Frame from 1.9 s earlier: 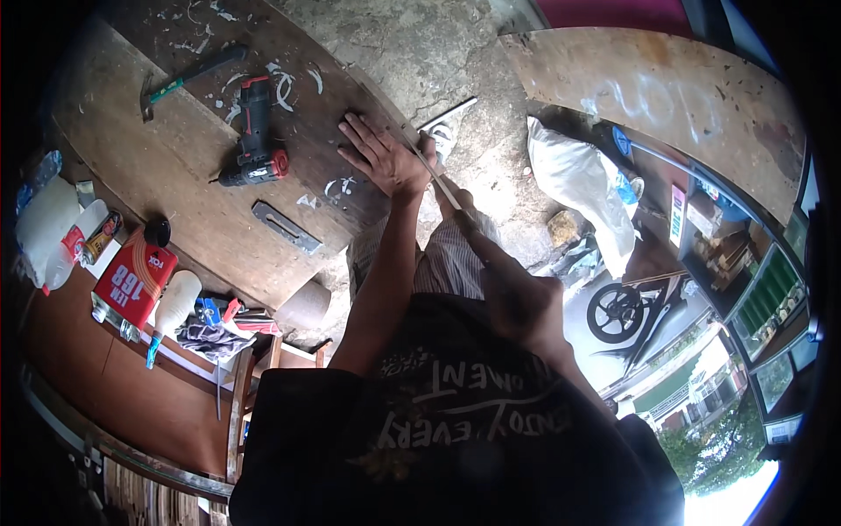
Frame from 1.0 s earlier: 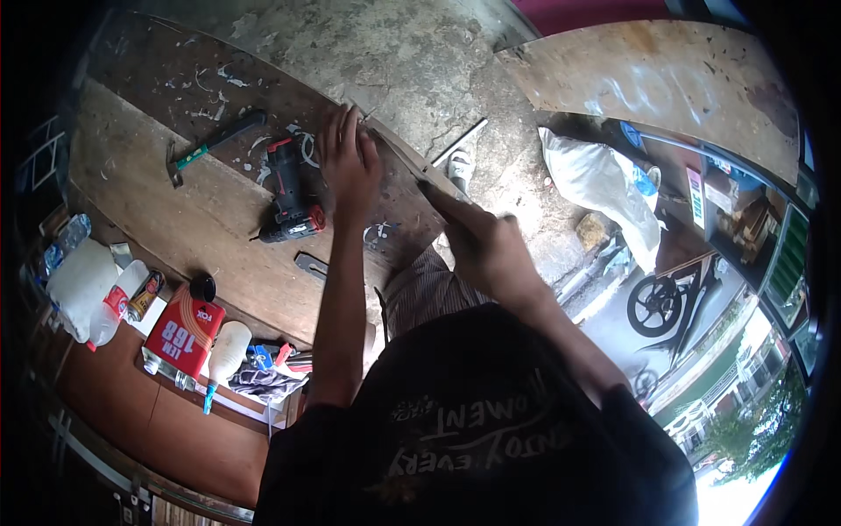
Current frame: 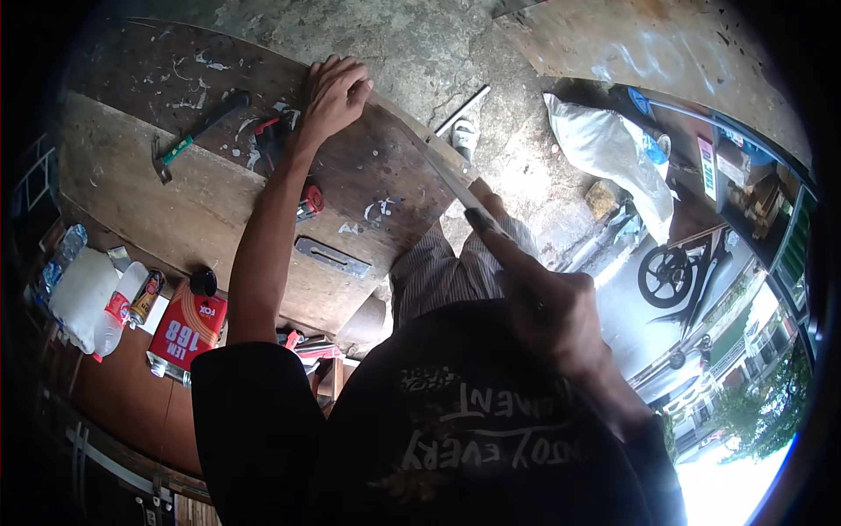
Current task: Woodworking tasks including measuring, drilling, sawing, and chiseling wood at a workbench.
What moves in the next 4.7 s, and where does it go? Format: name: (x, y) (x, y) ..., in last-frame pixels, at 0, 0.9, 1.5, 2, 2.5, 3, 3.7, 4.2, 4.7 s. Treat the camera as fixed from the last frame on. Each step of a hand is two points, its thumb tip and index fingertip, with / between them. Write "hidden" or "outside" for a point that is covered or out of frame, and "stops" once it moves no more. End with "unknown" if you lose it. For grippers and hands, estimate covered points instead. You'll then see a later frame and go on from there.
hand saw with dark handle: (470, 210) (486, 212) (398, 116) (403, 129) (441, 170) (478, 209) (419, 126) (412, 129) (426, 149)
left hand: (370, 79)/(361, 79) (372, 77)/(362, 74) (391, 70)/(382, 69) (383, 75)/(370, 76) (379, 83)/(363, 81) (381, 79)/(369, 78) (386, 73)/(374, 68) (381, 78)/(369, 75) (376, 82)/(364, 80)
right hand: (502, 254)/(481, 215) (528, 275)/(512, 233) (408, 128)/(396, 102) (431, 155)/(416, 127) (481, 209)/(455, 173) (523, 259)/(503, 214) (449, 152)/(426, 118) (440, 154)/(421, 123) (461, 188)/(443, 158)

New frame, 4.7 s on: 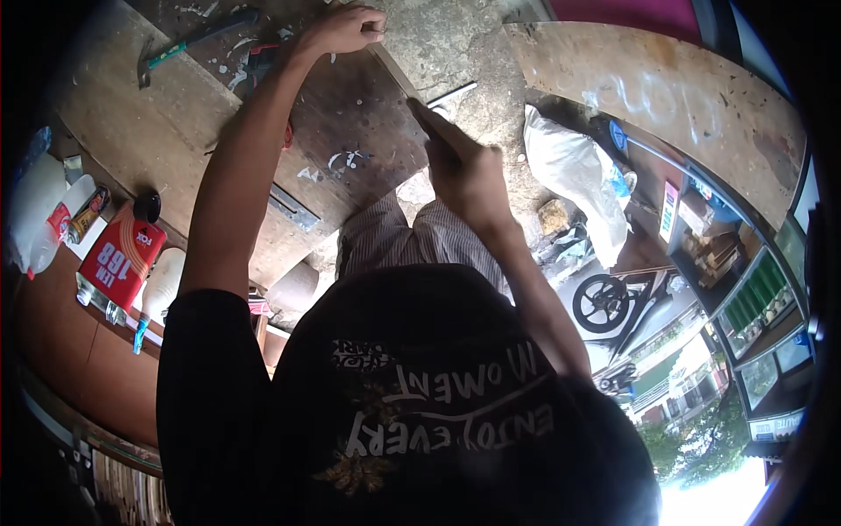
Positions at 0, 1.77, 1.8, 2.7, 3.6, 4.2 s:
hand saw with dark handle: (414, 105) (434, 146) (450, 177) (449, 163) (440, 121) (449, 151)
left hand: (379, 40)/(369, 34) (379, 30)/(372, 27) (372, 31)/(367, 28) (372, 26)/(365, 24) (394, 31)/(386, 28) (382, 40)/(373, 34)
right hand: (438, 151)/(428, 118) (464, 180)/(453, 143) (481, 222)/(470, 183) (476, 204)/(464, 171) (468, 166)/(457, 125) (482, 220)/(465, 175)

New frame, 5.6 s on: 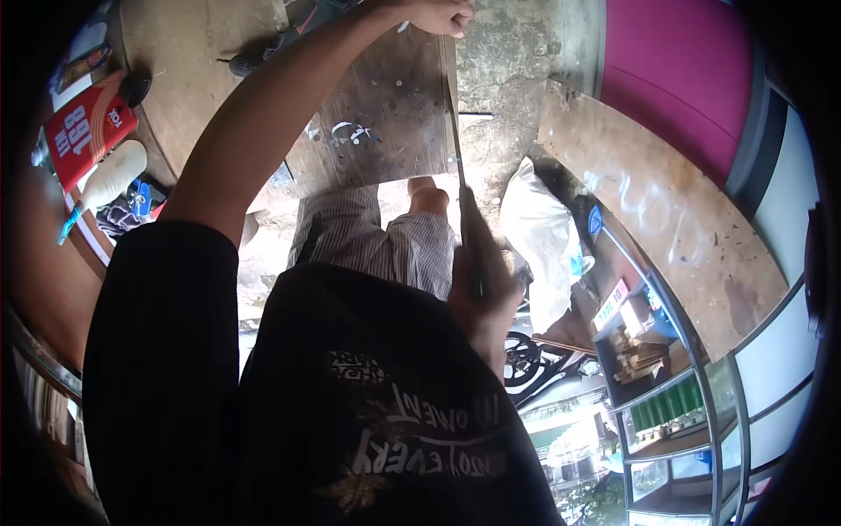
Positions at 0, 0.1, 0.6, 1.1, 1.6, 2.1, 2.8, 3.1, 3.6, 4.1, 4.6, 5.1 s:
hand saw with dark handle: (464, 187) (474, 246) (472, 241) (466, 234) (464, 221) (464, 223) (463, 163) (464, 242) (458, 246) (465, 227) (458, 234) (471, 242)
left hand: (456, 28)/(446, 18) (454, 29)/(444, 20) (447, 28)/(442, 22) (446, 24)/(440, 16) (444, 21)/(438, 14) (445, 17)/(436, 10) (443, 22)/(433, 13) (449, 22)/(444, 13) (442, 23)/(443, 15) (442, 15)/(433, 8) stops
right hand: (471, 246)/(479, 205) (484, 318)/(492, 282) (475, 317)/(485, 279) (470, 310)/(480, 270) (463, 289)/(475, 249) (465, 285)/(477, 251) (464, 209)/(467, 175) (468, 300)/(474, 264) (460, 310)/(472, 274) (467, 284)/(479, 253) (460, 294)/(471, 264) (472, 306)/(482, 272)

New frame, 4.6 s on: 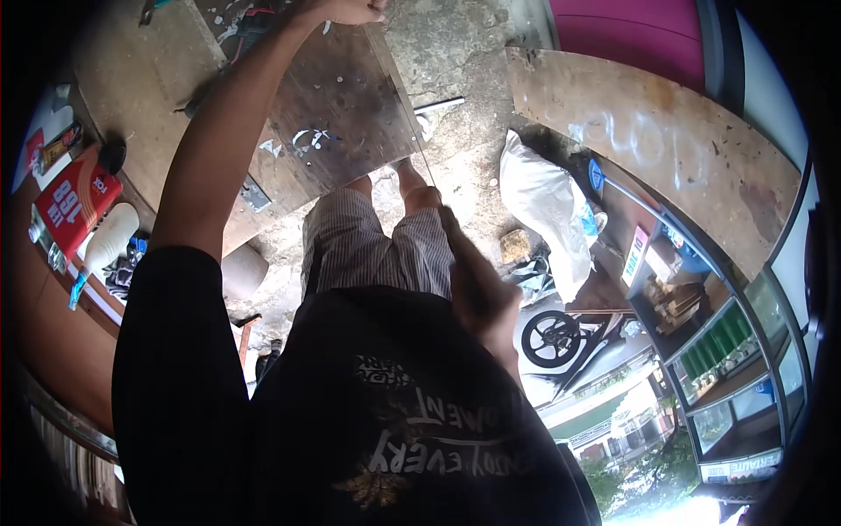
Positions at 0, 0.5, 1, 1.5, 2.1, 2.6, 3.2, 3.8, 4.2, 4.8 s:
hand saw with dark handle: (442, 205) (451, 205) (407, 111) (439, 169) (431, 146) (422, 135) (458, 208) (428, 122) (446, 172) (449, 152)
left hand: (383, 9)/(374, 4) (385, 12)/(377, 8) (384, 18)/(379, 9) (421, 186)/(409, 166) (474, 171)/(458, 169) (479, 178)/(467, 172) (512, 275)/(495, 265) (471, 151)/(460, 149) (488, 234)/(481, 222) (471, 141)/(460, 145)
right hand: (460, 269)/(461, 232) (471, 276)/(469, 233) (406, 146)/(414, 108) (437, 202)/(447, 171) (452, 192)/(454, 191) (455, 198)/(457, 186) (486, 298)/(489, 274) (458, 181)/(459, 155) (471, 252)/(474, 234) (460, 177)/(458, 160)

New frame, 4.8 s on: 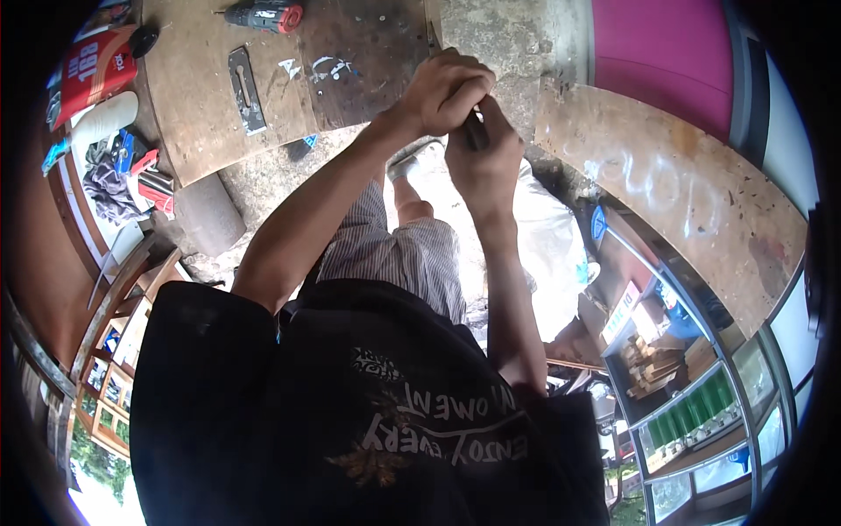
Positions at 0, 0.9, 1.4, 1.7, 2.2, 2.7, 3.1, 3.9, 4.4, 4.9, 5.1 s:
hand saw with dark handle: (457, 95) (454, 97) (461, 85) (442, 115) (442, 117) (453, 112) (451, 157) (440, 145) (444, 157) (441, 157) (445, 102)
left hand: (483, 86)/(469, 94) (486, 99)/(470, 106) (481, 77)/(467, 89) (482, 162)/(471, 162) (470, 130)/(452, 132) (475, 99)/(462, 105) (490, 217)/(469, 212) (481, 197)/(466, 199) (488, 221)/(471, 218) (488, 225)/(469, 225) (483, 110)/(469, 117)
right hand: (463, 122)/(464, 105) (459, 138)/(465, 114) (459, 106)/(463, 94) (461, 202)/(467, 173) (443, 178)/(450, 150) (451, 144)/(459, 121) (458, 247)/(467, 219) (447, 244)/(460, 202) (455, 270)/(463, 227) (454, 274)/(462, 232) (457, 155)/(463, 138)

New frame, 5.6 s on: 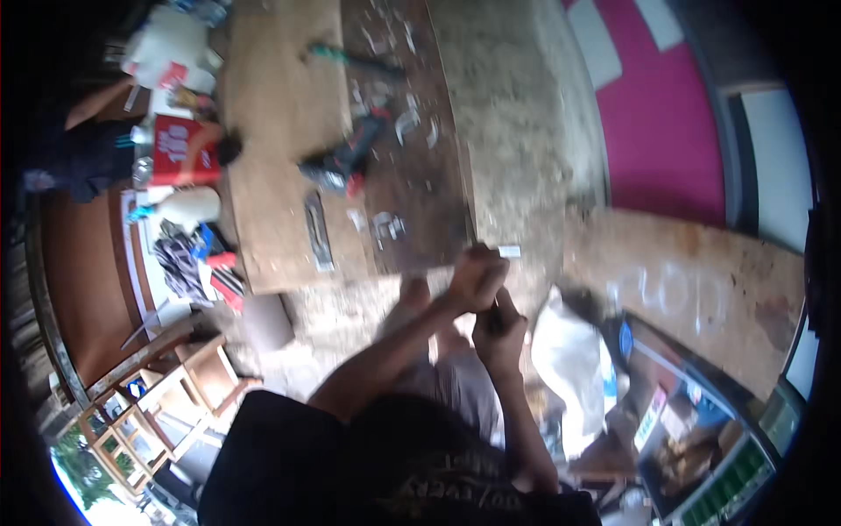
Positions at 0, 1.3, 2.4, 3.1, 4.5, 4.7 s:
hand saw with dark handle: (482, 266) (482, 258) (481, 269) (477, 315) (475, 319) (486, 278)
left hand: (503, 271)/(494, 276) (493, 234)/(491, 250) (516, 277)/(513, 275) (514, 330)/(508, 319) (492, 333)/(490, 338) (504, 267)/(491, 272)
right hand: (484, 310)/(487, 296) (468, 289)/(492, 255) (492, 325)/(508, 310) (489, 399)/(505, 377) (468, 391)/(488, 363) (479, 303)/(492, 280)

